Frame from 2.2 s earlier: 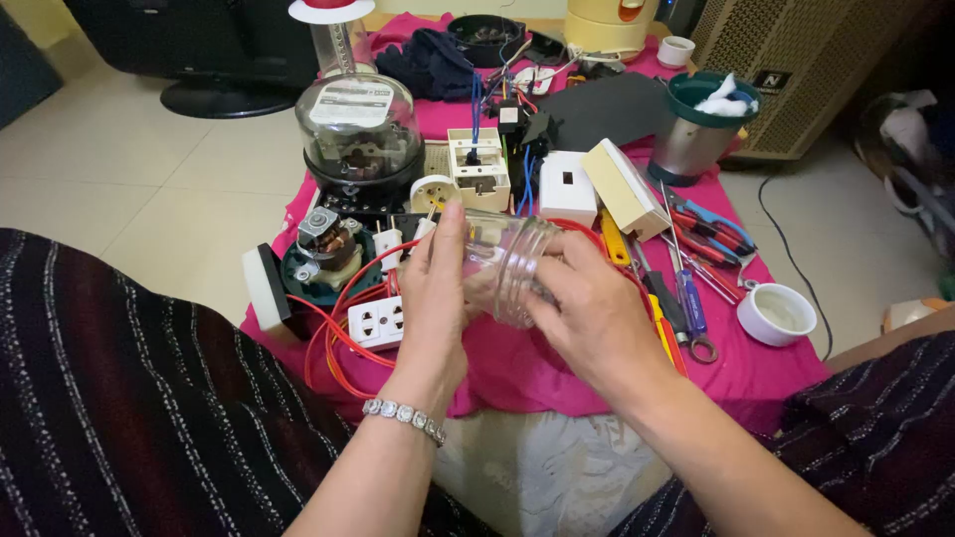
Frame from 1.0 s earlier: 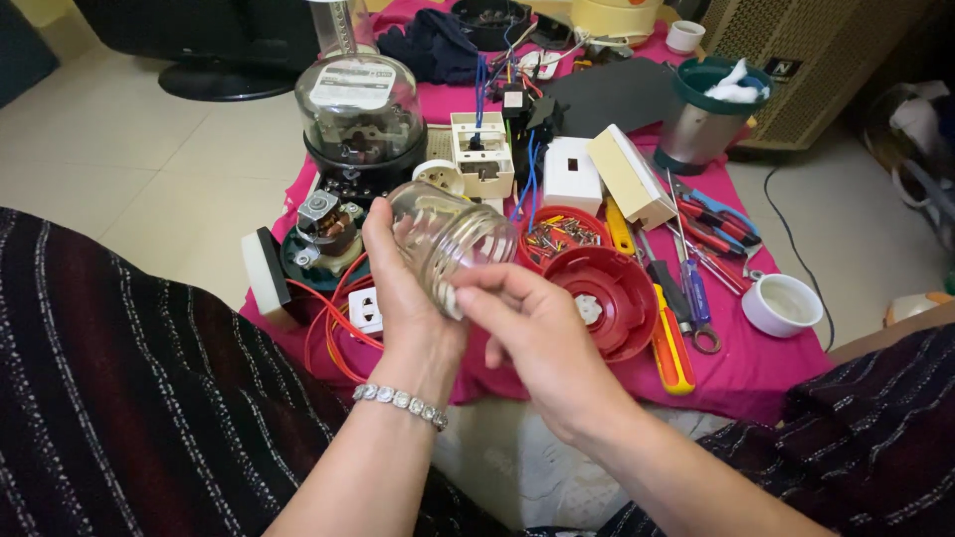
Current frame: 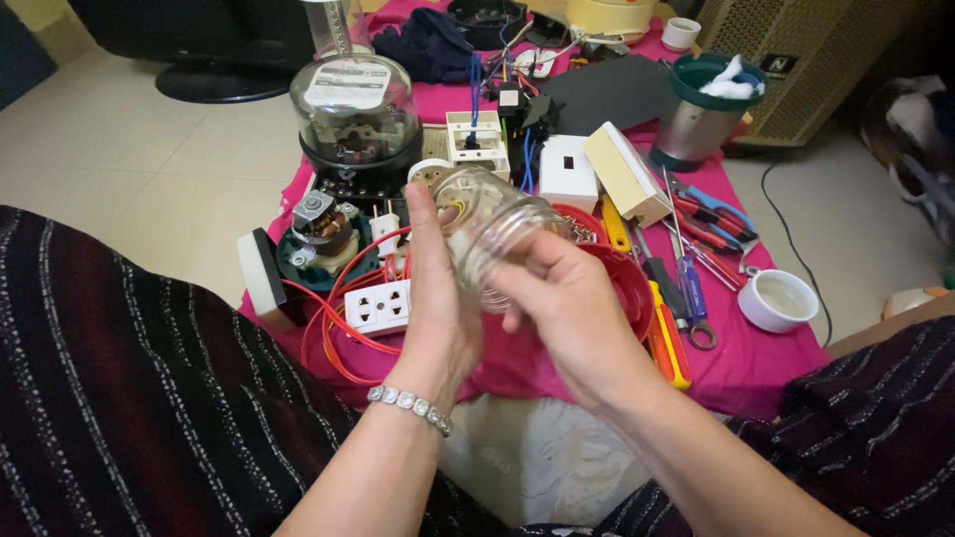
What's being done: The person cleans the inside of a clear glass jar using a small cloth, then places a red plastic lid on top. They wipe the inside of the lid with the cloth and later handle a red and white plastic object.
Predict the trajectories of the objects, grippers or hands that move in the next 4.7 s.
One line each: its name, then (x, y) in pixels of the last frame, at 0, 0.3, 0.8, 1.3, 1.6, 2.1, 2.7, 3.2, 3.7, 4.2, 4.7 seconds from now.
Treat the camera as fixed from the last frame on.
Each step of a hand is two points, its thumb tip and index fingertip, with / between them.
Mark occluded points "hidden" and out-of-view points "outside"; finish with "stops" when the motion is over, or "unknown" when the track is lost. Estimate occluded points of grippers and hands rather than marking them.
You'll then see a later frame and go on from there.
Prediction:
clear glass jar: (492, 231) (501, 240) (474, 238) (472, 233) (484, 222) (473, 232) (491, 229) (499, 238) (510, 239) (527, 245) (543, 245)
small white cloth: hidden hidden (464, 293) (463, 293) (465, 296) (470, 299) hidden hidden hidden (518, 237) (545, 213)
left hand: (407, 194)/(478, 198) (440, 185)/(467, 200) (395, 196)/(436, 210) (402, 182)/(439, 207) (410, 168)/(453, 190) (412, 183)/(438, 204) (428, 158)/(459, 192) (438, 190)/(487, 212) (461, 190)/(496, 217) (491, 193)/(490, 199) (472, 183)/(505, 195)
right hand: (494, 274)/(476, 246) (500, 304)/(480, 288) (471, 300)/(462, 270) (475, 306)/(462, 275) (493, 246)/(491, 216) (480, 304)/(457, 294) (499, 296)/(488, 286) (484, 275)/(477, 254) (480, 261)/(480, 238) (480, 269)/(490, 262) (503, 256)/(494, 230)

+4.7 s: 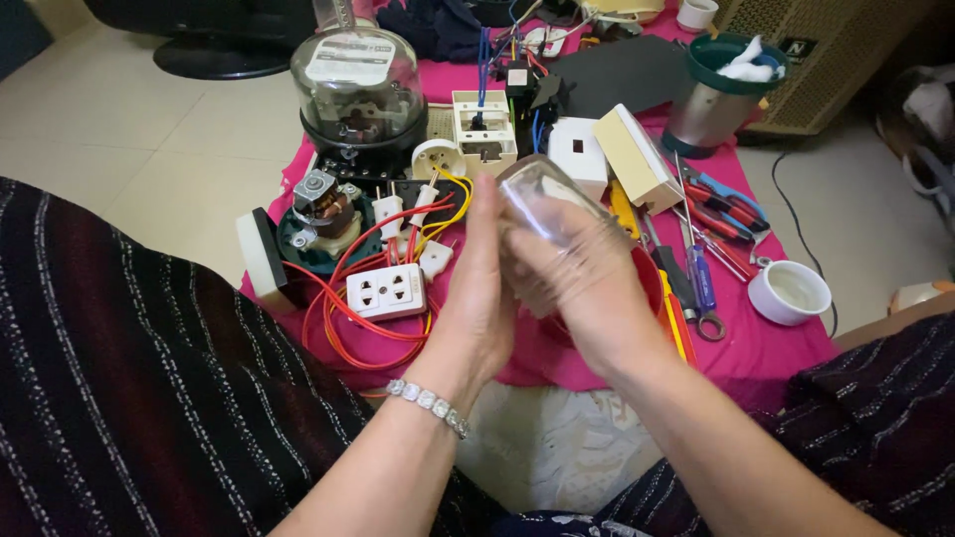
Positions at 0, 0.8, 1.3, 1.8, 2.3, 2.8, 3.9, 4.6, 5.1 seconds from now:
clear glass jar: (555, 228) (545, 232) (552, 222) (523, 225) (504, 218) (504, 203) (543, 222) (563, 223) (537, 232)
small white cloth: (558, 194) (538, 199) (510, 188) (504, 216) (497, 242) (492, 268) (541, 179) (541, 189) (521, 188)
left hand: (483, 160)/(515, 175) (513, 159)/(501, 177) (514, 185)/(512, 178) (483, 172)/(470, 186) (464, 161)/(460, 176) (432, 153)/(473, 168) (490, 196)/(529, 184) (499, 182)/(554, 170) (490, 191)/(542, 199)
right hand: (512, 239)/(503, 212) (493, 248)/(489, 238) (527, 222)/(517, 194) (511, 234)/(494, 209) (479, 258)/(474, 243) (489, 269)/(480, 243) (544, 210)/(525, 176) (565, 210)/(544, 187) (509, 242)/(495, 200)

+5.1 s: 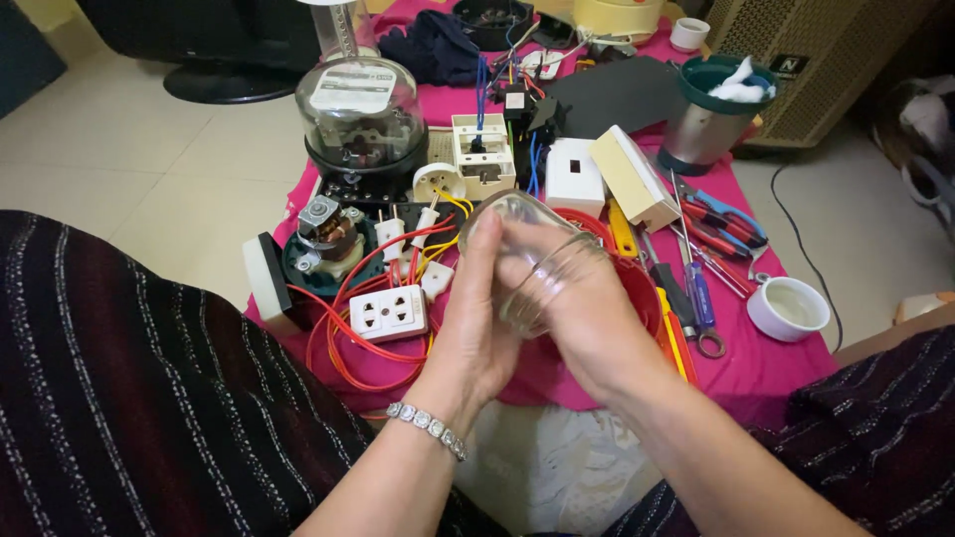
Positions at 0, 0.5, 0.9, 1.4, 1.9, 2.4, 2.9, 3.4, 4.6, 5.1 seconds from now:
clear glass jar: (531, 258) (479, 248) (503, 230) (496, 239) (505, 246) (487, 252) (508, 274) (508, 271) (477, 263) (473, 261)
small white cloth: (515, 216) (502, 229) (491, 240) (476, 255) (518, 235) (557, 217) (516, 229) hidden (479, 256) (529, 243)
left hand: (485, 219)/(536, 225) (416, 215)/(461, 211) (439, 208)/(487, 191) (441, 211)/(486, 219) (438, 213)/(499, 222) (419, 210)/(480, 206) (448, 221)/(498, 225) (445, 216)/(507, 222) (403, 229)/(492, 226) (394, 229)/(461, 218)
right hand: (503, 269)/(490, 228) (495, 315)/(485, 293) (589, 217)/(558, 212) (537, 247)/(484, 235) (478, 309)/(449, 257) (576, 240)/(564, 184) (519, 246)/(514, 214) (527, 248)/(514, 205) (501, 274)/(486, 246) (550, 255)/(533, 237)

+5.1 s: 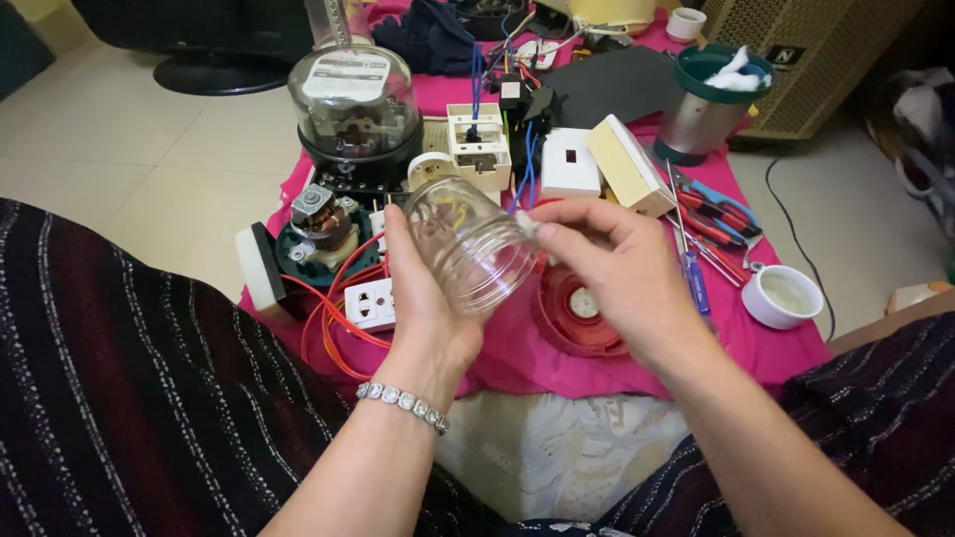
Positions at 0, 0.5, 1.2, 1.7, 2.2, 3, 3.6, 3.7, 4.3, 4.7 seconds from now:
clear glass jar: (470, 245) (477, 248) (484, 245) (495, 232) (471, 225) (509, 220) (489, 230) (499, 223) (543, 198) (478, 186)
small white cloth: (527, 225) (509, 221) (547, 216) (561, 239) (528, 258) (531, 260) (534, 262) hidden hidden hidden
left hand: (389, 211)/(458, 201) (401, 207)/(464, 213) (397, 197)/(460, 218) (401, 189)/(464, 199) (371, 186)/(444, 181) (425, 163)/(471, 168) (399, 185)/(469, 183) (406, 174)/(480, 178) (480, 198)/(533, 197) (411, 180)/(427, 172)
right hand: (548, 237)/(530, 219) (527, 236)/(516, 220) (533, 235)/(521, 191) (541, 234)/(537, 244) (499, 249)/(499, 263) (533, 224)/(523, 239) (483, 253)/(485, 282) (506, 235)/(499, 268) (567, 201)/(595, 165) (516, 269)/(554, 164)

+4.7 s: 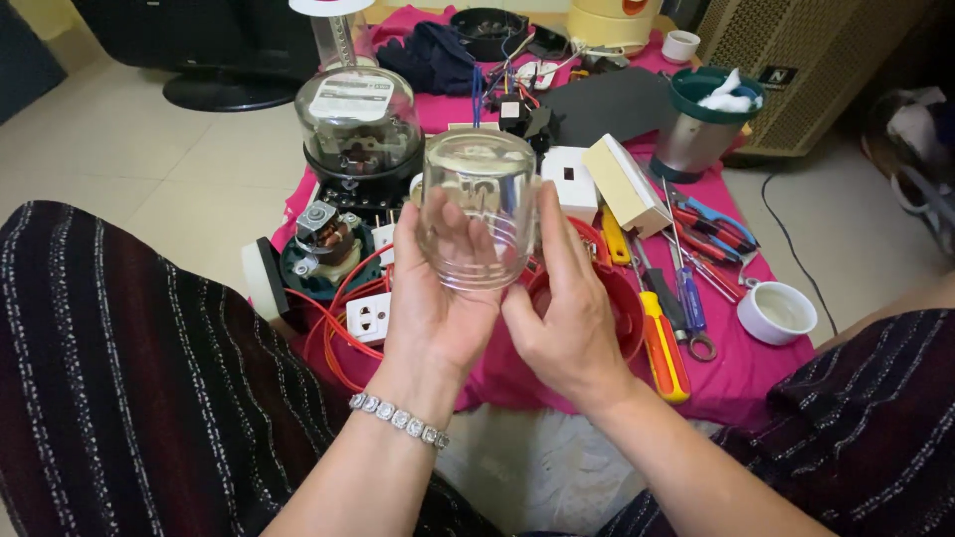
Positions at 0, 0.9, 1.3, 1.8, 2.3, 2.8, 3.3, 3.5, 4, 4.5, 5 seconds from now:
clear glass jar: (477, 209) (525, 276) (556, 300) (564, 274) (461, 236) (509, 267) (489, 244) (484, 232) (510, 251) stops
small white cloth: hidden hidden hidden hidden (507, 252) (522, 231) (550, 213) (546, 224) (559, 225) (550, 210) (547, 221)
left hand: (413, 203)/(429, 196) (493, 207)/(521, 271) (515, 225)/(547, 297) (492, 217)/(509, 247) (398, 219)/(429, 211) (440, 198)/(530, 259) (423, 214)/(440, 227) (418, 209)/(431, 219) (453, 216)/(476, 226) (454, 218)/(477, 227) (455, 227)/(475, 234)
right hand: (514, 289)/(549, 190) (549, 253)/(519, 206) (564, 233)/(532, 224) (589, 207)/(535, 189) (503, 275)/(514, 211) (537, 237)/(514, 199) (567, 222)/(550, 188) (552, 240)/(550, 190) (567, 213)/(562, 200) (565, 218)/(565, 204) (561, 227)/(560, 219)

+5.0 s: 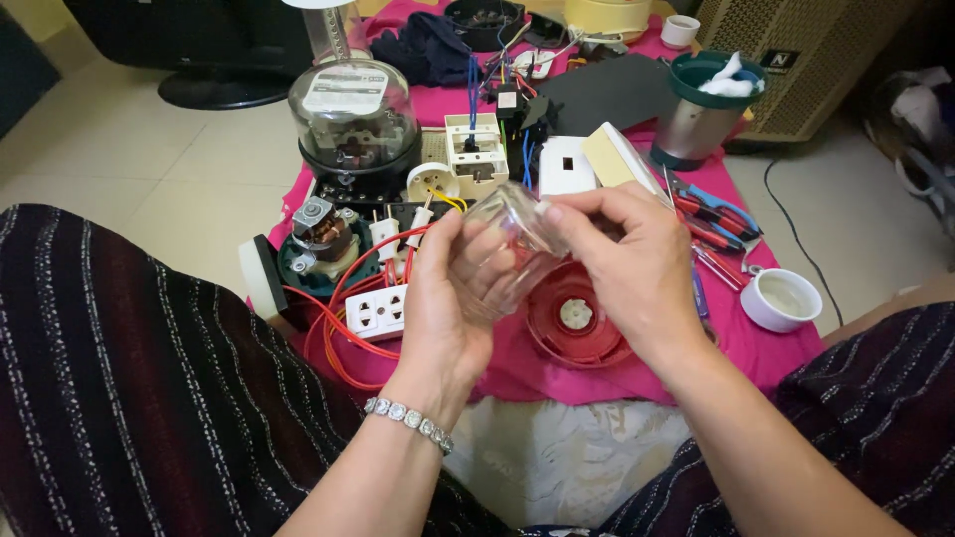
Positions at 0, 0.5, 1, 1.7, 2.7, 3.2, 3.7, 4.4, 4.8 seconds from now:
clear glass jar: (504, 251) (508, 248) (494, 245) (515, 246) (456, 237) (469, 234) (489, 235) (503, 256) (502, 249)
small white cloth: (543, 212) (561, 196) (518, 234) hidden (467, 264) (453, 275) (476, 252) (510, 217) (519, 206)
left hand: (449, 220)/(470, 227) (448, 219)/(465, 224) (468, 215)/(496, 227) (448, 221)/(470, 233) (391, 221)/(431, 213) (405, 226)/(459, 215) (417, 227)/(494, 218) (569, 275)/(521, 309) (569, 279)/(519, 296)
right hand: (557, 218)/(556, 210) (570, 208)/(564, 197) (519, 249)/(523, 222) (553, 213)/(545, 222) (480, 274)/(470, 254) (463, 286)/(450, 272) (467, 275)/(452, 259) (524, 230)/(519, 208) (535, 231)/(521, 195)

